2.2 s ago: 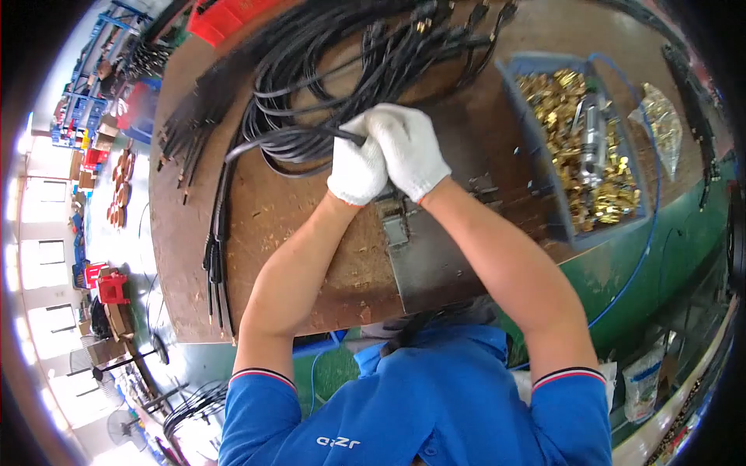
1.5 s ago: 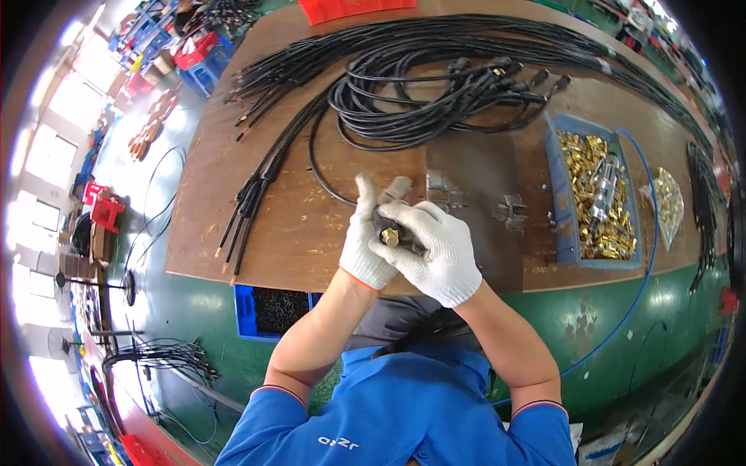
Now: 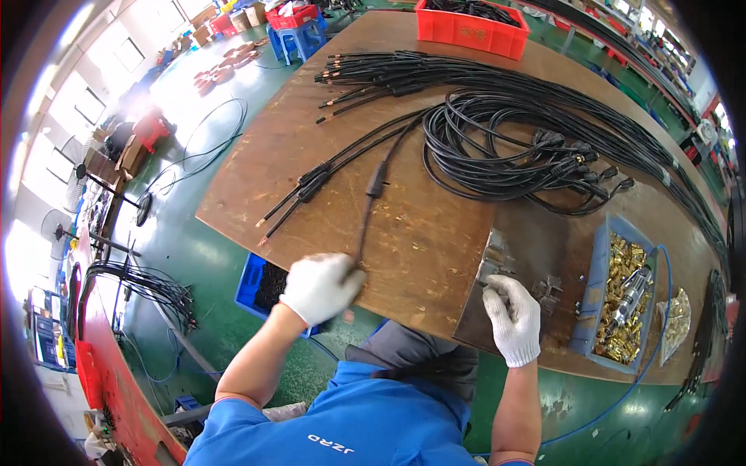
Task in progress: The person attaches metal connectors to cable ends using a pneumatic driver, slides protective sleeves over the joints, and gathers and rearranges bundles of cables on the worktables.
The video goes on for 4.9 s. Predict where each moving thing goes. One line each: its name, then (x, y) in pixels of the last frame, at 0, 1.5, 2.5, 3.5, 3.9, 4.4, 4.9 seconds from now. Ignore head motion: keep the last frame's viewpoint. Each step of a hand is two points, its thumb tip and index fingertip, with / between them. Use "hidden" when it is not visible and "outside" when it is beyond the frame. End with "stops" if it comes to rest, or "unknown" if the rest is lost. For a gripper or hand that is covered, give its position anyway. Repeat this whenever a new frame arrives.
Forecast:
black cable with sleeve: (378, 181) (390, 169) (382, 169) (382, 175) (385, 177) stops
brass connector: hidden hidden hidden (559, 281) (522, 258) (513, 258) (510, 259)
left hand: (360, 274)/(343, 276) (440, 256)/(444, 244) (445, 262)/(466, 254) (455, 263)/(483, 255) (464, 253)/(499, 241) stops
right hand: (487, 294)/(489, 280) (526, 276)/(520, 277) (633, 312)/(638, 306) (574, 286)/(566, 272) (538, 262)/(529, 251) (529, 257)/(514, 248) (526, 254)/(510, 248)

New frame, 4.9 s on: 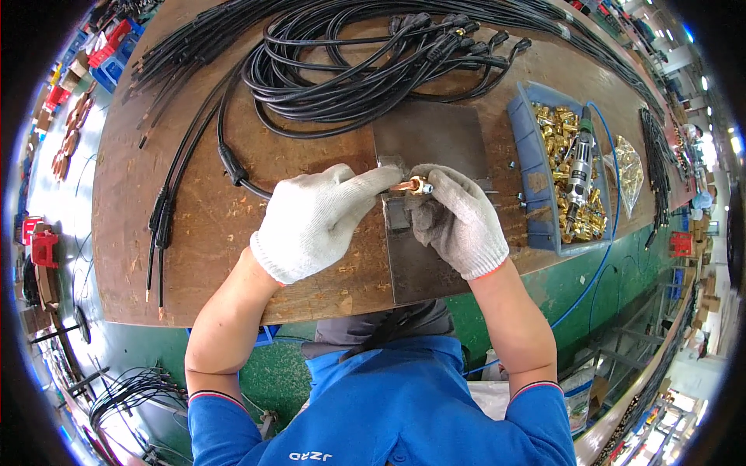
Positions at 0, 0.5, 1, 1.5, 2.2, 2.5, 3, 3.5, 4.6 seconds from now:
pneumatic driver: (580, 165) (580, 165) (580, 165) (580, 165) (586, 155) (610, 169) (525, 134) (477, 129) (440, 128)
brass connector: (420, 185) (401, 189) (392, 188) (393, 188) (403, 189) (401, 186) stops
left hand: (357, 205)/(395, 169) (360, 204)/(382, 180) (365, 200)/(370, 186) (370, 198)/(375, 183) (374, 195)/(377, 184) (370, 193)/(375, 181) stops
right hand: (439, 173)/(413, 171) (413, 182)/(407, 183) (403, 179)/(409, 173) (400, 182)/(404, 174) (576, 159)/(599, 143) (608, 156)/(602, 143) (522, 112)/(513, 73) (427, 132)/(431, 92) (378, 154)/(373, 132)

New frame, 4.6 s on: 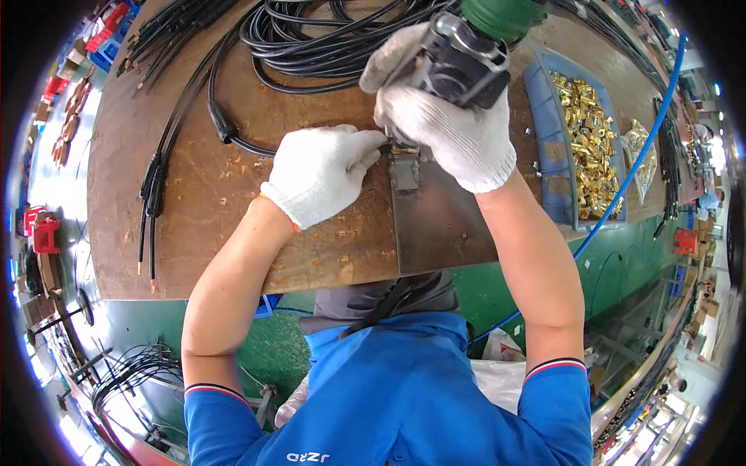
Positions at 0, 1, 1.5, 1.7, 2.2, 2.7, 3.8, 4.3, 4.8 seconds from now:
pneumatic driver: (457, 68) (604, 149) (610, 154) stops
black cable with sleeve: (221, 121) (206, 119) (212, 116) (208, 123) (213, 124) (217, 117) (295, 160) (308, 167) (334, 175)
brass connector: (403, 149) (395, 134) (401, 155) (398, 163) (406, 174) (420, 175) (414, 166) (401, 170) (383, 181)
left hand: (371, 156)/(381, 142) (364, 146)/(362, 141) (378, 176)/(380, 156) (377, 182)/(375, 161) (360, 155)/(370, 135) (378, 196)/(384, 173) (311, 186)/(312, 130) (313, 195)/(318, 144) (348, 201)/(350, 151)
right hand: (385, 100)/(379, 75) (597, 116)/(614, 116) (410, 148)/(398, 146) (411, 154)/(398, 155) (417, 185)/(410, 168) (436, 185)/(430, 166) (428, 186)/(432, 151) (413, 194)/(423, 164) (399, 201)/(401, 177)

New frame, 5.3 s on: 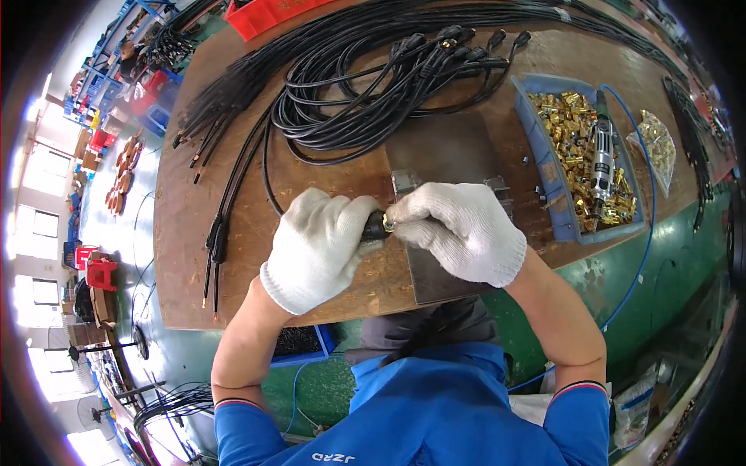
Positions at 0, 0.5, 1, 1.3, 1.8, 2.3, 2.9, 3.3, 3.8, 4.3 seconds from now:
black cable with sleeve: (364, 225) (375, 203) (351, 134) (342, 90) (349, 98) (337, 193) (305, 205) (357, 116) hidden hidden
black cable with sleeve: (220, 245) (220, 245) (220, 245) (220, 245) (220, 245) (220, 245) (220, 245) (220, 245) (224, 241) (269, 245)
brass connector: (388, 224) hidden hidden hidden hidden (383, 203) (350, 245) (426, 68) hidden hidden
left hand: (369, 242)/(371, 207) (371, 224)/(384, 172) (319, 85)/(366, 98) (397, 80)/(409, 115) (418, 120)/(426, 117) (287, 154)/(341, 158) (313, 186)/(361, 187) (288, 210)/(344, 199) (220, 279)/(207, 276) (284, 291)/(276, 271)
right hand: (403, 232)/(399, 216) (398, 207)/(393, 189) (403, 119)/(390, 133) (435, 90)/(409, 99) (397, 109)/(382, 118) (419, 173)/(411, 151) (341, 264)/(335, 225) (401, 116)/(401, 100) (448, 212)/(445, 197) (442, 221)/(439, 205)

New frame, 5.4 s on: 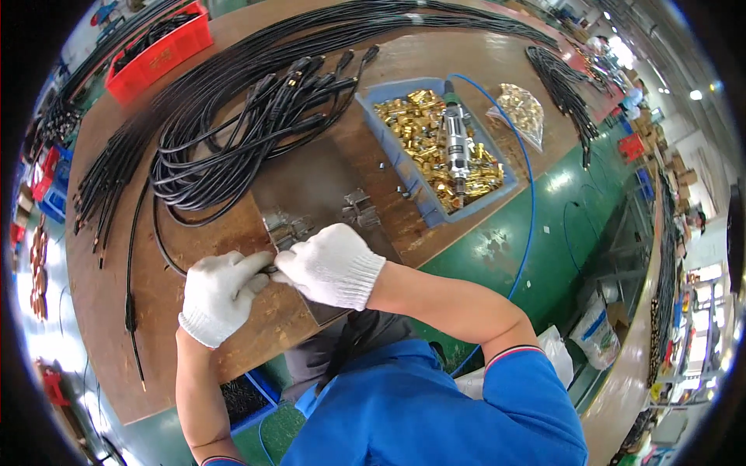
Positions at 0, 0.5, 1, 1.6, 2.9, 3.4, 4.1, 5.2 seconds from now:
black cable with sleeve: (177, 267) (180, 269) (177, 275) (176, 279) (186, 277) (188, 279) (192, 281) (205, 272)
brass connector: hidden hidden hidden hidden (292, 226) (294, 231) (284, 242) (283, 234)
left hand: (260, 279)/(263, 264) (262, 272)/(265, 259) (256, 267)/(261, 248) (254, 269)/(263, 242) (259, 263)/(268, 229) (261, 264)/(272, 233) (264, 264)/(264, 249) (271, 250)/(271, 236)
right hand: (281, 278)/(300, 267) (486, 141)/(487, 131) (438, 154)/(424, 138) (441, 154)/(434, 147) (310, 220)/(295, 209) (309, 225)/(297, 215) (293, 242)/(285, 233) (290, 230)/(285, 220)

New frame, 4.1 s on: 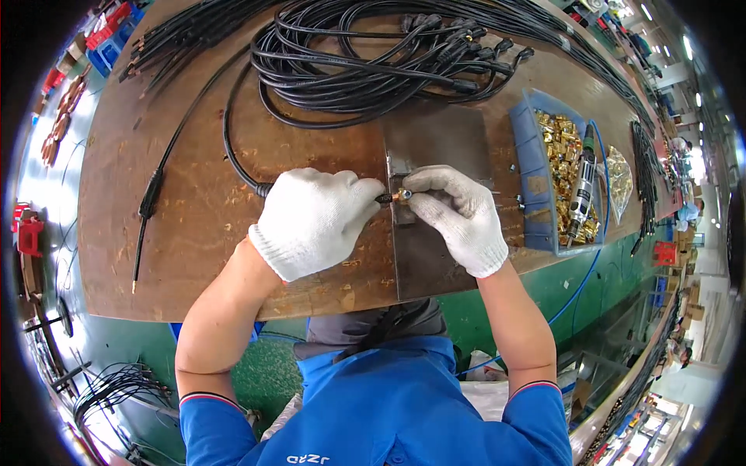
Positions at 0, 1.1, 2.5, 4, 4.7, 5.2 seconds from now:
pneumatic driver: (584, 184) (584, 184) (590, 173) (498, 144) (592, 150) (573, 161)
black cable with sleeve: (261, 189) (273, 182) (269, 177) (272, 178) (258, 188) (261, 185)
left hand: (368, 209)/(377, 192) (374, 194)/(379, 179) (372, 189)/(378, 178) (374, 189)/(376, 180) (370, 198)/(382, 180) (370, 195)/(376, 177)
right hand: (414, 201)/(407, 186) (409, 184)/(408, 171) (633, 138)/(614, 112) (403, 139)/(411, 116) (583, 124)/(587, 125) (475, 158)/(467, 138)

